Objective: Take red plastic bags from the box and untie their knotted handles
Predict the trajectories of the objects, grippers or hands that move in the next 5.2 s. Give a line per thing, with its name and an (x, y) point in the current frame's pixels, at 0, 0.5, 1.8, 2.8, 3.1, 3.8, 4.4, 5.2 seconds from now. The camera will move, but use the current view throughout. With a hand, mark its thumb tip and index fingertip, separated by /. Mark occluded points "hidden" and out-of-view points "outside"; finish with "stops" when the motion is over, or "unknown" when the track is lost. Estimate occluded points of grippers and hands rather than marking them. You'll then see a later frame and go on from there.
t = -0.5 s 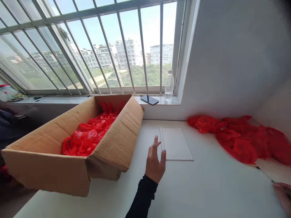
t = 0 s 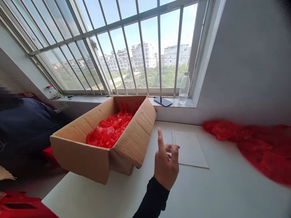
black pen: hidden outside (242, 183) (220, 184) (216, 182) (215, 183) (248, 173) (269, 177)
left hand: (175, 145)/(159, 129) (186, 168)/(191, 159) (184, 168)/(190, 162) (208, 193)/(202, 197) (208, 195)/(208, 190) (207, 194)/(206, 194) (194, 181)/(201, 173) (189, 174)/(195, 166)

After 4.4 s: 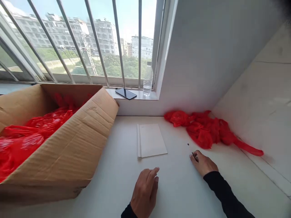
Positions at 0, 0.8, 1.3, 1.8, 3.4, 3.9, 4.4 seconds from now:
black pen: (195, 156) (205, 156) stops
red plastic bag: (179, 119) (182, 122) (172, 197) (171, 200) outside outside outside
left hand: (157, 181)/(162, 170) (152, 175)/(156, 165) (167, 178)/(167, 178) (160, 196)/(161, 185) (136, 205)/(136, 199) (150, 217)/(140, 197) (150, 204)/(146, 193)
right hand: (192, 156)/(195, 159) (190, 120)/(189, 117) (173, 179)/(168, 171) (181, 182)/(182, 186) unknown

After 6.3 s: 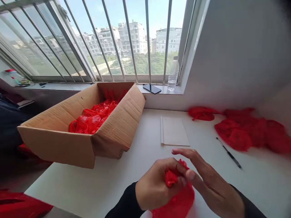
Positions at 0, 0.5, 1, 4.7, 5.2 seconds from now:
red plastic bag: (175, 197) (184, 186) (181, 182) hidden hidden
red plastic bag: (236, 138) (236, 138) (236, 138) (236, 138) (232, 128)
left hand: (191, 181)/(190, 186) (171, 170)/(175, 151) (169, 185)/(174, 166) unknown
right hand: (190, 172)/(178, 156) (185, 159)/(181, 166) (192, 175)/(181, 159) (203, 163)/(195, 160) (236, 123)/(242, 121)

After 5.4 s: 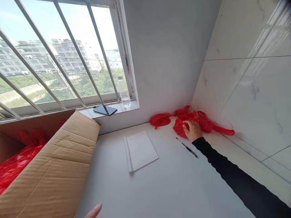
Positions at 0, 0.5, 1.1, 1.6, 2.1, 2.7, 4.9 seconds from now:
red plastic bag: (183, 128) outside outside outside outside outside outside
right hand: (182, 125)/(182, 124) (168, 212)/(158, 217) outside (170, 204)/(169, 205) (171, 199)/(170, 197) (177, 190)/(180, 192) (153, 215)/outside

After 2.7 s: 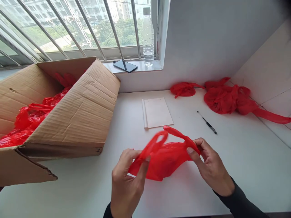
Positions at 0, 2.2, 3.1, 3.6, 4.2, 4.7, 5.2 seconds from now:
red plastic bag: (162, 159) (154, 168) (155, 167) (154, 167) (157, 165) (158, 164) (160, 163)
left hand: (146, 158)/(145, 157) (135, 173)/(141, 183) (147, 169)/(147, 159) (137, 166)/(143, 158) (136, 168)/(145, 160) unknown
right hand: (189, 147)/(191, 149) (160, 156)/(158, 159) (159, 158)/(161, 154) (165, 158)/(161, 156) (175, 153)/(173, 156) (190, 145)/(190, 126) (220, 141)/(215, 137)

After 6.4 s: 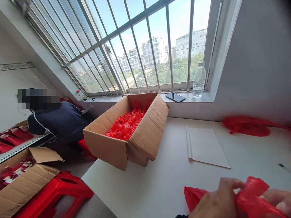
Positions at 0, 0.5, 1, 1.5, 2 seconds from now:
red plastic bag: hidden (219, 192) (227, 213) outside (216, 206)

